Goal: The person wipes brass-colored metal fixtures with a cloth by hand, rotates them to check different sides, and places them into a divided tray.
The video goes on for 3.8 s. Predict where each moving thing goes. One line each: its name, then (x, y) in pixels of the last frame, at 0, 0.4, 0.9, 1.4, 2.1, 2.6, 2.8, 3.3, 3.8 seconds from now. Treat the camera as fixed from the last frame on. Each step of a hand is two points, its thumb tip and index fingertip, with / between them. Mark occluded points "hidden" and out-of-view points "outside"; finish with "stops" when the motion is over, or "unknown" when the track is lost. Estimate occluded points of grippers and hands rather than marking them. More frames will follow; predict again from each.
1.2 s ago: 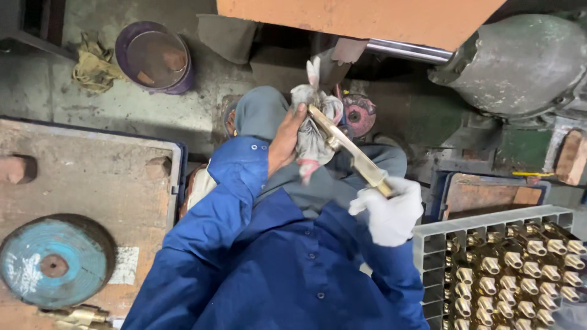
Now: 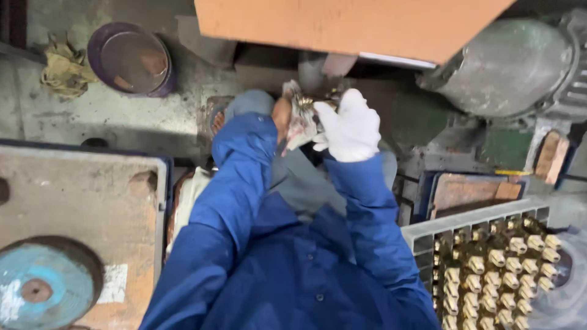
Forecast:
long brass fixture: (317, 104) (334, 165) (376, 182) (339, 194) (330, 154) (321, 131) (318, 128) (316, 121) (353, 163)
crumpled gray-white cloth with pink marks: (298, 119) (298, 128) (298, 140) (298, 149) (302, 130) (299, 119) (298, 120) (299, 126) (291, 145)
left hand: (289, 91)/(297, 98) (277, 119)/(298, 106) (289, 142)/(301, 124) (287, 131)/(303, 124) (299, 103)/(313, 111) (293, 100)/(306, 100) (291, 99)/(302, 97) (294, 107)/(297, 105) (282, 136)/(291, 127)
right hand: (320, 107)/(332, 113) (387, 194)/(375, 195) (410, 231)/(422, 231) (360, 246)/(368, 238) (330, 191)/(351, 195) (319, 143)/(338, 148) (313, 133)/(332, 136) (306, 113)/(329, 127) (415, 181)/(412, 175)

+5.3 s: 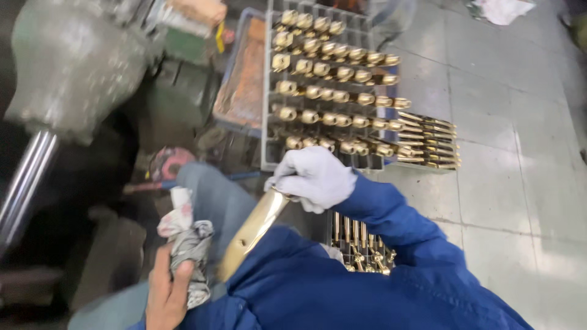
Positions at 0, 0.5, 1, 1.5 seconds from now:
long brass fixture: (252, 231) outside (380, 2) (357, 47)
crumpled gray-white cloth with pink marks: (189, 249) (173, 232) (117, 262) (138, 284)
left hand: (180, 264)/(177, 245) (164, 236)/(163, 225) (141, 244)/(137, 239) (127, 273)/(122, 269)
right hand: (281, 183)/(276, 186) outside outside (355, 33)/(372, 37)

